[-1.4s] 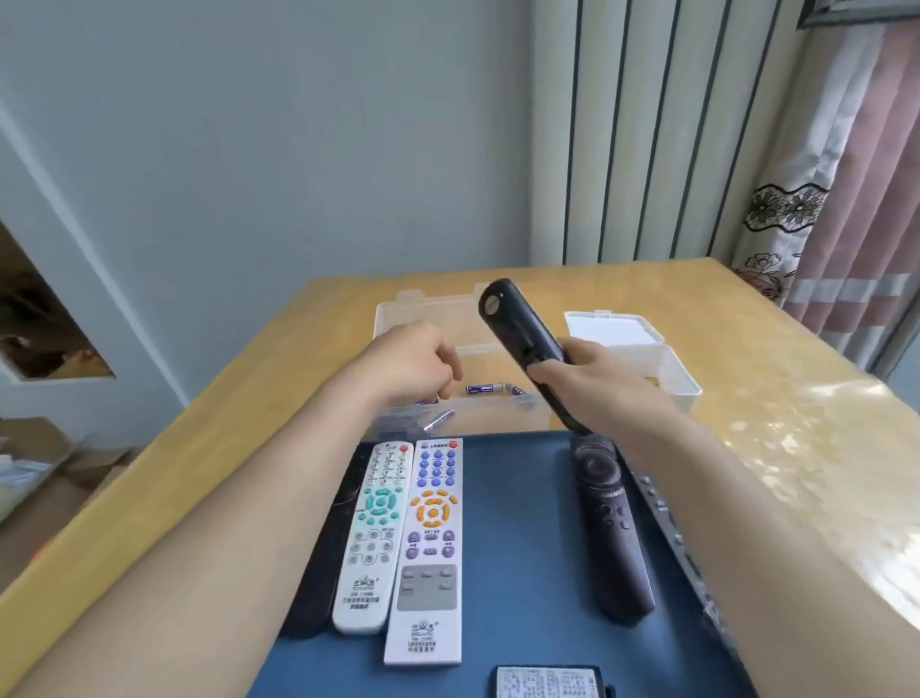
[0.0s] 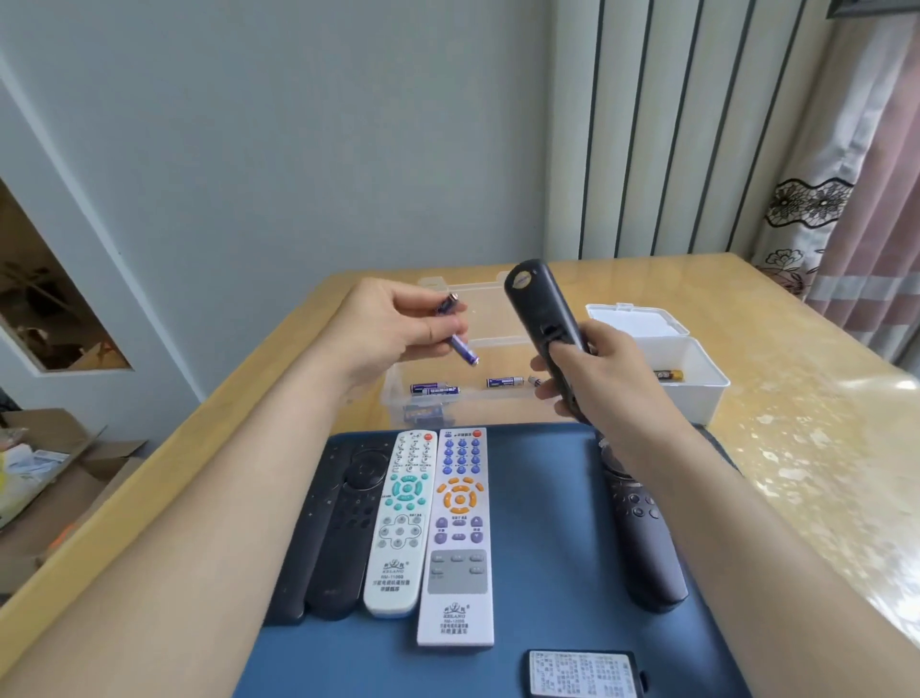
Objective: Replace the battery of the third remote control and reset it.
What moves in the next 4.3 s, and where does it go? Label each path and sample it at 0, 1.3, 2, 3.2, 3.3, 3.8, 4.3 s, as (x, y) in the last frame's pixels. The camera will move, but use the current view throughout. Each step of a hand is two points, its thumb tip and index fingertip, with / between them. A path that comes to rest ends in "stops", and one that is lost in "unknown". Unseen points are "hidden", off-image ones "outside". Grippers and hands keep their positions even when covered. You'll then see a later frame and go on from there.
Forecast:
rounded grey remote with black back: (552, 337) (639, 410) (599, 423) (558, 431) (569, 428) (620, 417) (584, 430)
purple battery: (463, 350) (586, 470) (601, 452) (567, 437) (577, 429) (639, 455) (605, 459)
purple battery: (447, 305) (498, 465) (532, 481) (487, 447) (491, 449) (487, 421) (555, 437)
left hand: (463, 330)/(467, 312) (598, 476)/(591, 451) (602, 455)/(599, 449) (576, 482)/(538, 412) (584, 474)/(551, 411) (503, 393)/(519, 394) (549, 411)/(594, 408)
right hand: (557, 351)/(539, 344) (593, 421)/(590, 410) (634, 385)/(564, 406) (556, 464)/(515, 431) (562, 450)/(525, 427) (590, 412)/(576, 406) (595, 400)/(542, 420)

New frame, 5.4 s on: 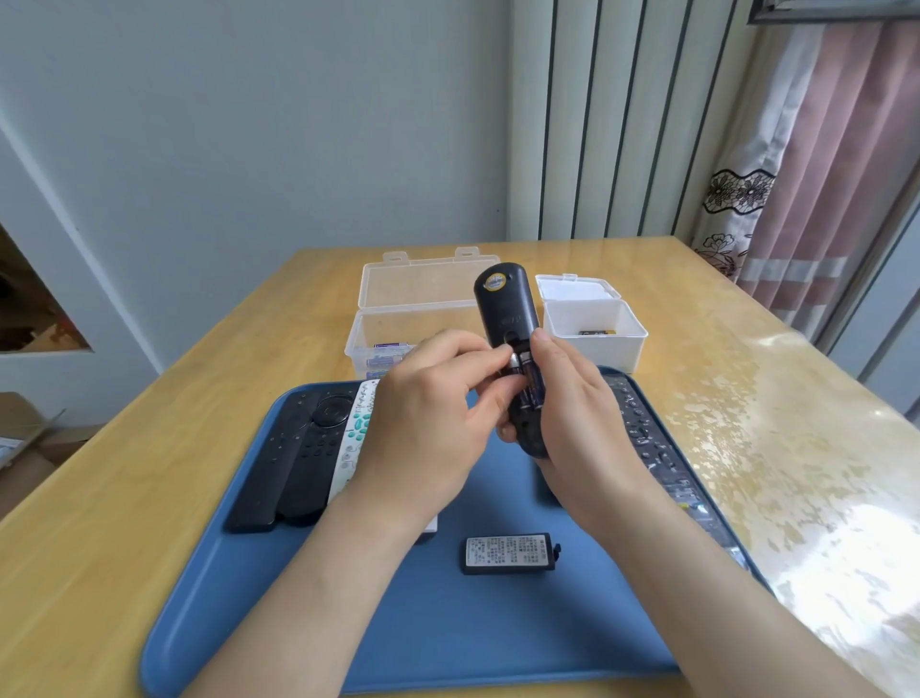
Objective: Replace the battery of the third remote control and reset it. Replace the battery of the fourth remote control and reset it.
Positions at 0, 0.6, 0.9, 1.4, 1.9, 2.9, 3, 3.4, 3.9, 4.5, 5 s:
rounded grey remote with black back: (516, 357) (521, 366) (544, 349) (514, 359) (510, 360) (532, 358) (528, 359) (490, 361) (518, 443) (541, 431) (533, 424)
battery cover with white label: (509, 551) (509, 551) (530, 556) (499, 371) (508, 385) (524, 376) hidden hidden hidden hidden hidden
rectangular white remote with black back: (428, 518) (428, 518) (428, 518) (428, 518) (428, 518) (428, 518) (428, 518) (428, 518) (428, 518) (420, 460) (433, 449)
purple battery: (533, 380) (531, 372) (549, 353) hidden hidden hidden hidden hidden hidden hidden hidden
purple battery: (513, 364) (519, 375) (538, 357) hidden hidden hidden hidden hidden hidden hidden hidden
black remote with round pad: (571, 472) (571, 472) (571, 472) (571, 472) (571, 472) (571, 472) (571, 472) (571, 472) (571, 472) (582, 430) (579, 414)
left hand: (518, 370)/(516, 347) (504, 403)/(524, 394) (551, 567)/(575, 524) (489, 344)/(473, 323) (500, 356)/(485, 336) (523, 375)/(513, 336) (517, 363)/(518, 340) (485, 371)/(501, 330) (496, 438)/(496, 446) (468, 449)/(420, 437) (451, 455)/(434, 423)
right hand: (533, 337)/(497, 364) (515, 402)/(496, 377) (537, 381)/(521, 344) (521, 336)/(484, 351) (517, 339)/(484, 360) (535, 344)/(499, 346) (522, 350)/(486, 342) (488, 362)/(460, 340) (562, 426)/(569, 397) (516, 430)/(513, 387) (492, 446)/(494, 384)

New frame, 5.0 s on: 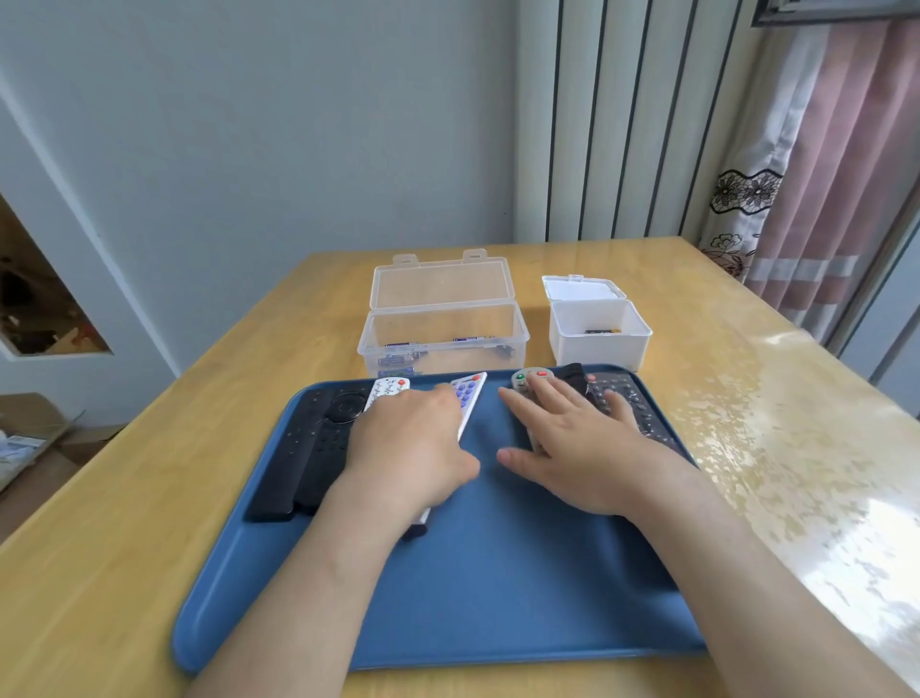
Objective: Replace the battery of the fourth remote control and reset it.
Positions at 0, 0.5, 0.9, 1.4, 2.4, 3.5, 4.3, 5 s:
rectangular white remote with black back: (443, 439) (488, 354) (489, 347) (566, 339) (529, 341) (540, 346) (522, 350) (530, 353)
plain black battery cover: hidden (489, 419) (493, 415) (553, 388) (519, 549) stops
left hand: (459, 449)/(443, 418) (474, 358)/(486, 318) (469, 348)/(478, 298) (570, 427)/(560, 356) (533, 419)/(518, 376) (529, 402)/(535, 378) (545, 434)/(518, 378) (534, 410)/(541, 393)
right hand: (499, 441)/(501, 382) (487, 352)/(458, 353) (481, 364)/(456, 344) (555, 331)/(529, 332) (546, 321)/(494, 349) (563, 314)/(510, 347) (545, 315)/(490, 356) (550, 309)/(489, 358)

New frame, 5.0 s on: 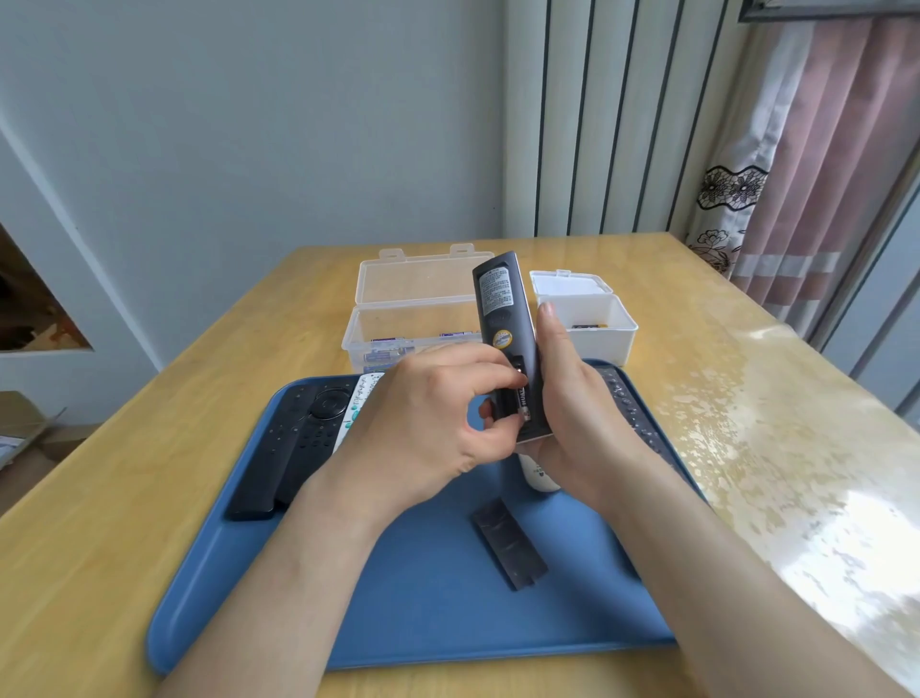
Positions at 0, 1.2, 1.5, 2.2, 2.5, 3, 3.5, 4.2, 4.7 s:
rectangular white remote with black back: (510, 347) (512, 341) (569, 288) (545, 255) (470, 268) (472, 268) (471, 272) (472, 248) (519, 308)
dark purple battery: hidden (453, 380) (480, 336) (539, 325) (559, 320) (559, 320) (559, 320) hidden hidden
dark purple battery: (522, 399) (475, 368) (487, 329) (575, 319) (604, 316) stops
blue and yellow battery: hidden hidden hidden hidden hidden hidden hidden (435, 278) (463, 326)
blue and yellow battery: hidden hidden hidden hidden hidden hidden hidden (432, 288) (422, 347)
left hand: (519, 405)/(526, 388) (480, 367)/(501, 353) (486, 309)/(513, 302) (409, 283)/(442, 291) (388, 335)/(412, 346) (384, 357)/(400, 357) (385, 361)/(402, 366) (433, 257)/(441, 251) (408, 320)/(433, 293)
right hand: (535, 303)/(474, 354) (490, 360)/(482, 345) (535, 331)/(538, 328) (527, 281)/(527, 282) (469, 307)/(475, 310) (473, 316)/(488, 321) (469, 318)/(479, 323) (437, 267)/(432, 277) (472, 339)/(475, 326)

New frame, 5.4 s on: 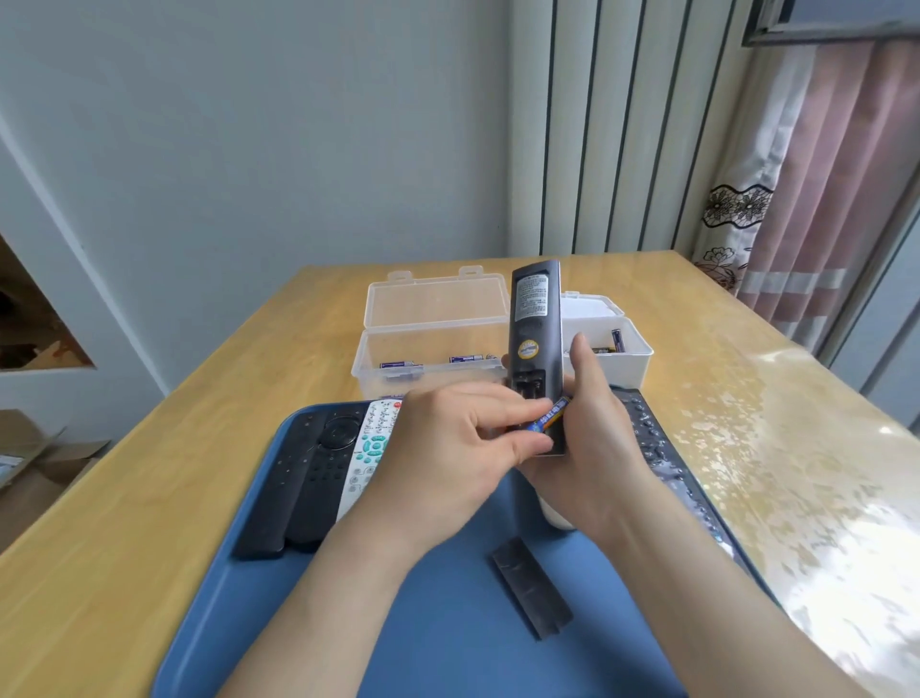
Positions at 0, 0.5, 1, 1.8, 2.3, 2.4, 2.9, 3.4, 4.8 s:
rectangular white remote with black back: (535, 357) (551, 350) (539, 345) (511, 357) (527, 350) (544, 346) (540, 357) (520, 359) (524, 353)
blue and yellow battery: (548, 416) (533, 406) (535, 402) (516, 405) (544, 394) (555, 382) (547, 399) (525, 412) (531, 411)
blue and yellow battery: hidden hidden hidden (444, 395) (426, 411) (425, 380) (477, 357) (509, 394) (517, 408)
left hand: (543, 439)/(550, 399) (538, 421)/(541, 402) (549, 427)/(538, 389) (529, 431)/(515, 389) (455, 359)/(462, 336) (455, 399)/(447, 324) (460, 353)/(482, 333) (501, 382)/(510, 358) (523, 431)/(529, 365)
right hand: (567, 330)/(499, 356) (570, 328)/(521, 357) (567, 326)/(509, 358) (542, 332)/(474, 363) (496, 370)/(482, 342) (514, 383)/(498, 339) (527, 359)/(497, 362) (534, 333)/(492, 349) (521, 409)/(493, 377)

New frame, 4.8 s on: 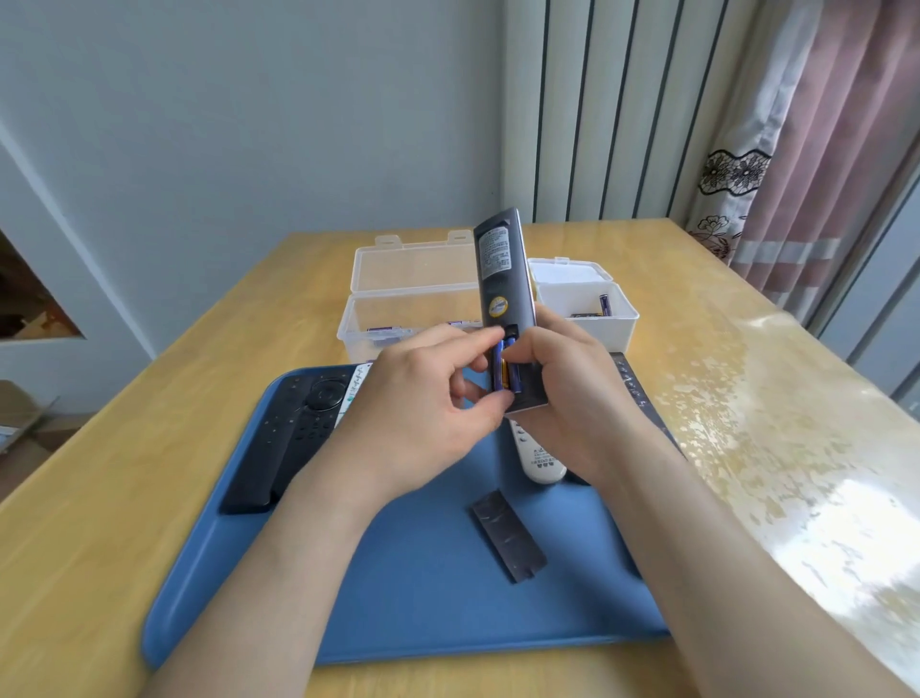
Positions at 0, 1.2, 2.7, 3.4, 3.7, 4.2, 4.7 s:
rectangular white remote with black back: (507, 312) (503, 327) (529, 306) (534, 318) (527, 317) (524, 320) (502, 330)
plain black battery cover: (507, 535) (507, 535) (481, 463) (525, 365) (518, 363) (516, 365) (501, 373)
blue and yellow battery: (513, 370) (507, 373) (527, 358) hidden hidden hidden hidden
blue and yellow battery: (499, 366) (468, 324) (516, 356) hidden hidden hidden hidden
left hand: (505, 388)/(511, 323) (476, 342)/(471, 313) (496, 489)/(504, 483) (544, 399)/(540, 330) (551, 408)/(516, 353) (524, 406)/(520, 348) (516, 410)/(520, 339)
right hand: (503, 368)/(477, 337) (503, 308)/(469, 320) (504, 318)/(503, 308) (549, 297)/(504, 321) (543, 297)/(495, 317) (544, 290)/(488, 313) (513, 315)/(467, 332)

